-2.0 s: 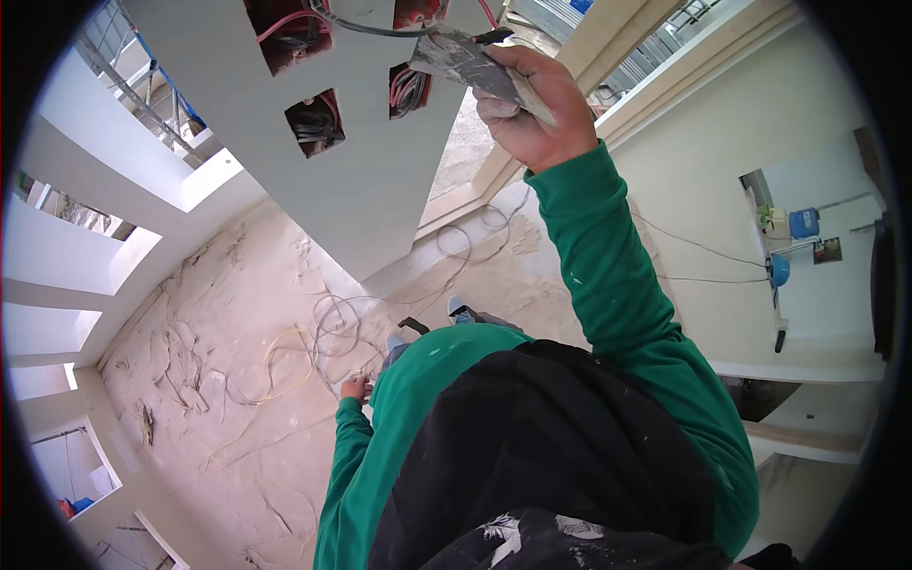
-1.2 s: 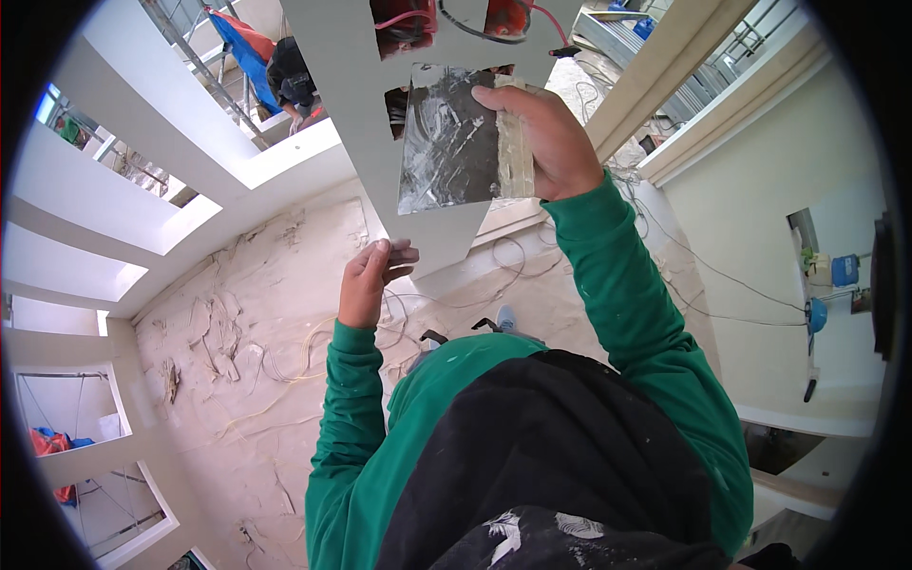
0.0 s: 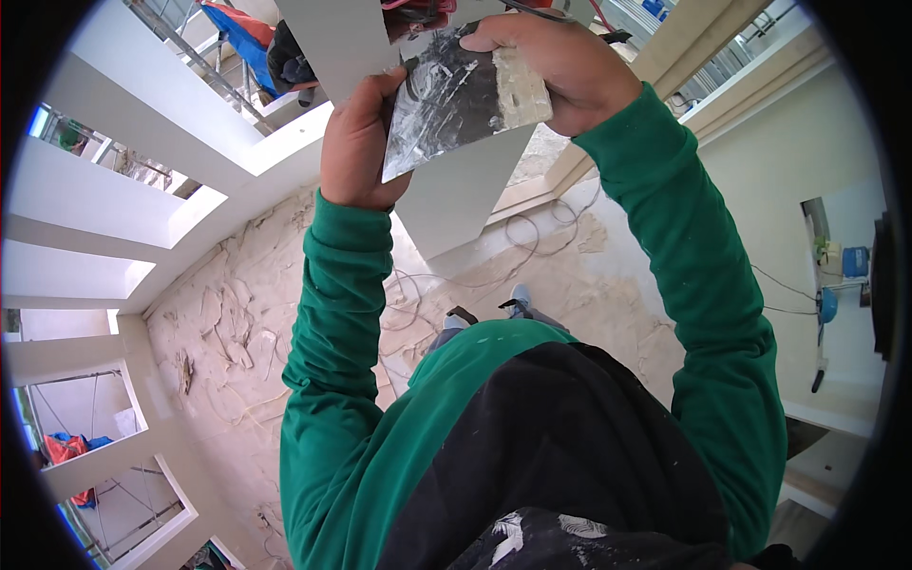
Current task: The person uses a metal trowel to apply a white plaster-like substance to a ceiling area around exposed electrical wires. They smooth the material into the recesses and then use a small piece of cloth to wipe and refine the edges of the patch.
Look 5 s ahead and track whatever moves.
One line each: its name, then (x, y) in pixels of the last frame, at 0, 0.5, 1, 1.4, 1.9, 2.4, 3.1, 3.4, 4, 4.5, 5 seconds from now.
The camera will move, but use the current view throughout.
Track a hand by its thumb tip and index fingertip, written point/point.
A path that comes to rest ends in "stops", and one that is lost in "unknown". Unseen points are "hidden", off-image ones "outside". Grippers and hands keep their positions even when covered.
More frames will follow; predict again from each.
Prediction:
flat metal trowel with taped edge: (463, 97) (464, 99) (506, 162) (496, 284) (441, 361) (409, 450) outside outside outside outside outside
left hand: (385, 74)/(415, 64) (379, 73)/(405, 63) (424, 244)/(421, 246) (510, 450)/(510, 456) (574, 437)/(576, 430) (537, 528)/(539, 520) outside outside outside outside outside
right hand: (471, 37)/(462, 36) (464, 43)/(447, 40) (519, 163)/(509, 150) (502, 282)/(494, 274) (436, 370)/(432, 356) (414, 450)/(409, 442) outside outside outside outside outside

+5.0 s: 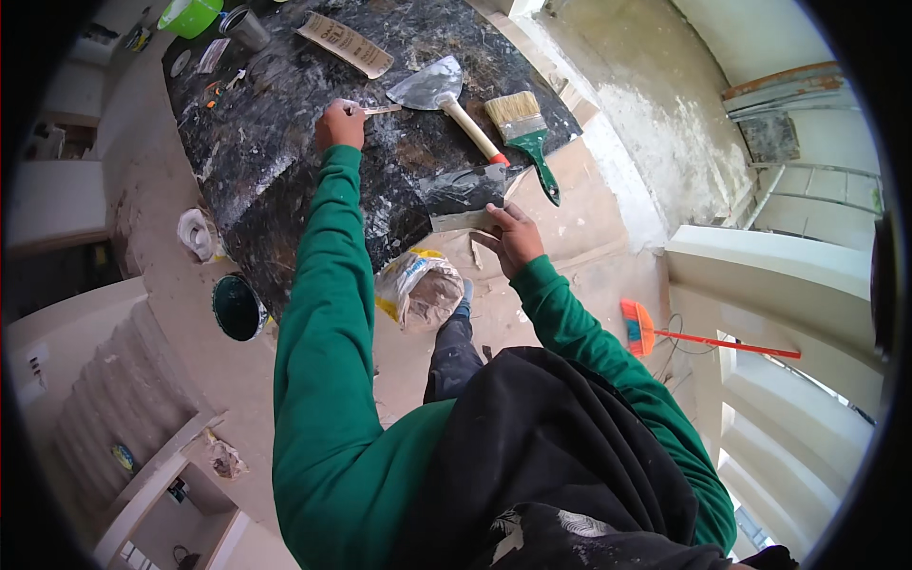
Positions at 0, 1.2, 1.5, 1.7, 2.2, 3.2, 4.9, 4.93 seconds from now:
flat metal trowel with taped edge: (465, 198) outside outside outside outside outside outside outside
small strip of sanding cloth: (373, 110) outside outside outside outside outside outside outside
left hand: (354, 108)/(349, 107) outside outside outside outside outside outside outside
right hand: (492, 207)/(489, 208) outside outside outside outside outside outside outside

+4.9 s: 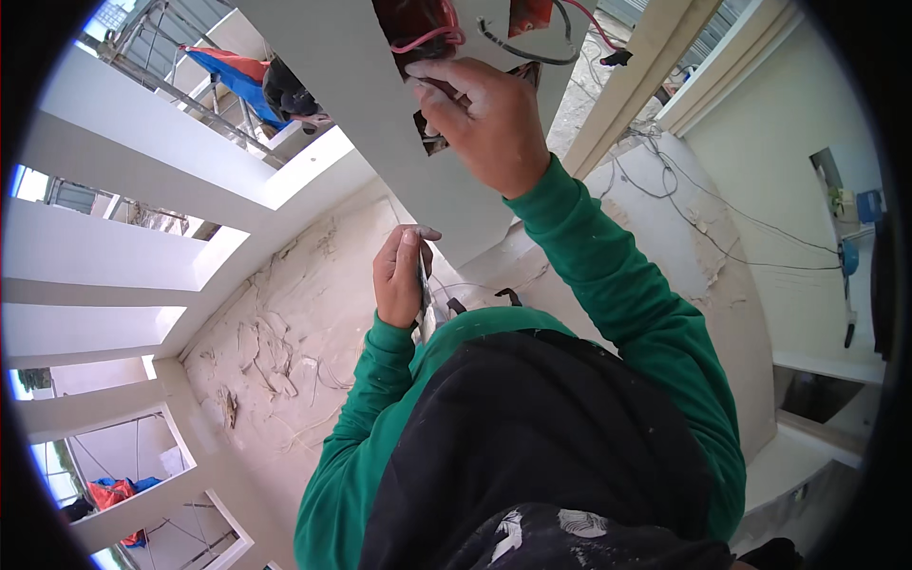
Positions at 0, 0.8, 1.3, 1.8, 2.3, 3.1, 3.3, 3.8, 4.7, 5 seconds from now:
flat metal trowel with taped edge: (423, 289) (412, 283) (414, 285) (417, 288) (416, 290) (417, 287) (416, 286) (403, 287) (380, 288) (372, 288)
small strip of sanding cloth: (415, 80) (416, 88) (428, 93) (448, 81) (453, 75) (457, 74) (441, 85) (438, 86) (455, 86) (471, 81)
right hand: (424, 93)/(421, 67) (424, 108)/(417, 79) (447, 119)/(430, 82) (467, 107)/(452, 72) (479, 101)/(464, 68) (486, 98)/(464, 81) (481, 94)/(445, 81) (468, 96)/(450, 86) (472, 108)/(455, 91) (487, 107)/(470, 88)

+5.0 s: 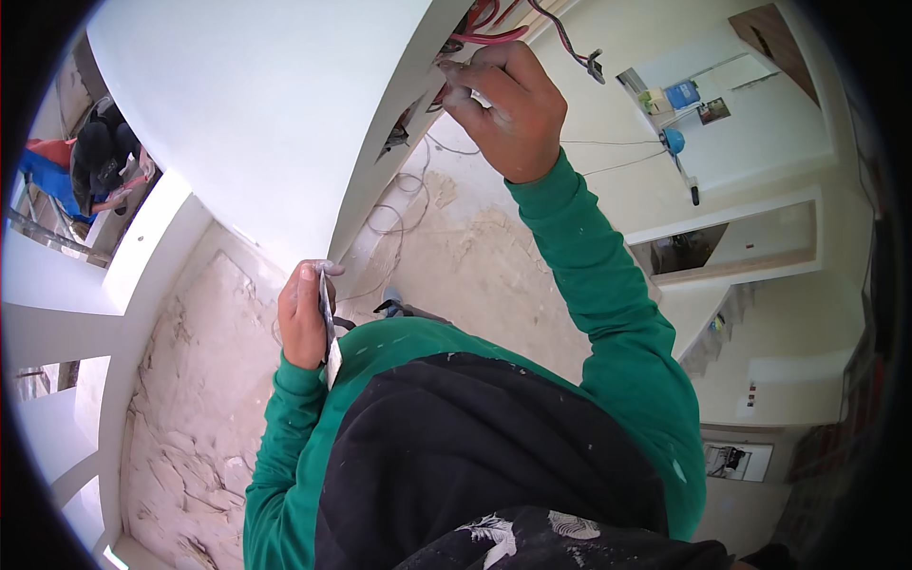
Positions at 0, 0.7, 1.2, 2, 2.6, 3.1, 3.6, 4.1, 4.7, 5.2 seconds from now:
left hand: (302, 264)/(336, 271) (296, 273)/(329, 278) (298, 270)/(334, 275) (308, 260)/(342, 267) (302, 263)/(337, 269) (311, 264)/(345, 272) (317, 263)/(350, 271) (321, 264)/(352, 274) (316, 268)/(349, 275) (315, 271)/(347, 276)
right hand: (449, 96)/(453, 78) (451, 93)/(454, 80) (456, 83)/(461, 69) (448, 96)/(459, 84) (444, 103)/(454, 88) (451, 91)/(461, 77) (449, 90)/(450, 77) (450, 89)/(449, 74) (448, 92)/(445, 77) (463, 79)/(456, 58)

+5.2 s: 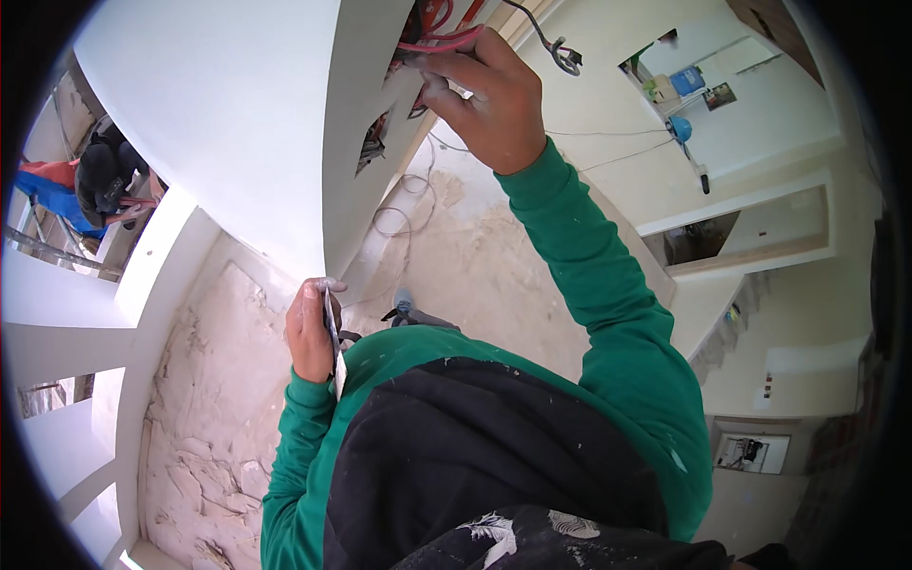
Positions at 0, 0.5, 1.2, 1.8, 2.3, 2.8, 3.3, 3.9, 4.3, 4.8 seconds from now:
flat metal trowel with taped edge: (335, 342) (338, 344) (337, 346) (344, 345) (343, 343) (349, 335) (359, 320) (386, 293) (399, 296) (387, 303)
small strip of sanding cloth: (410, 64) (408, 64) (412, 65) (407, 64) (407, 65) (409, 65) (393, 76) (389, 67) (391, 67) (401, 67)
left hand: (307, 284)/(340, 287) (312, 284)/(347, 287) (310, 287)/(344, 291) (314, 285)/(348, 291) (312, 286)/(345, 289) (319, 277)/(351, 280) (325, 266)/(357, 268) (355, 240)/(378, 245) (367, 241)/(386, 244) (353, 246)/(374, 248)
right hand: (435, 83)/(423, 62) (428, 86)/(417, 62) (435, 85)/(420, 59) (433, 86)/(421, 61) (435, 89)/(421, 64) (431, 87)/(419, 66) (415, 93)/(401, 72) (406, 96)/(402, 71) (410, 98)/(406, 74) (420, 95)/(420, 72)

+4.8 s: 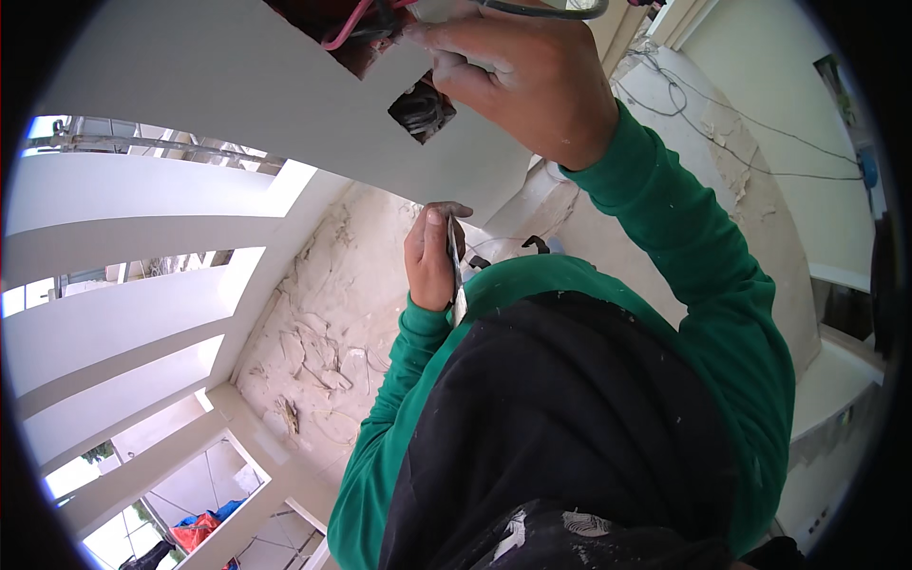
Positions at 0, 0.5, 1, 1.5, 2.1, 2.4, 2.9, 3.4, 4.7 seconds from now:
small strip of sanding cloth: (408, 36) (406, 35) (401, 33) (408, 31) (407, 38) (395, 43) (408, 34) (396, 44) (466, 35)
left hand: (428, 208)/(462, 211) (428, 207)/(463, 212) (424, 362)/(424, 372) (452, 374)/(449, 382) (451, 371)/(448, 376) (449, 369)/(445, 373) (442, 365)/(439, 367) (435, 354)/(432, 354) (435, 346)/(433, 341)
right hand: (446, 63)/(435, 37) (441, 63)/(442, 37) (442, 69)/(421, 31) (451, 62)/(436, 24) (444, 69)/(423, 28) (435, 69)/(418, 30) (442, 70)/(426, 36) (433, 86)/(417, 50) (501, 74)/(495, 48)

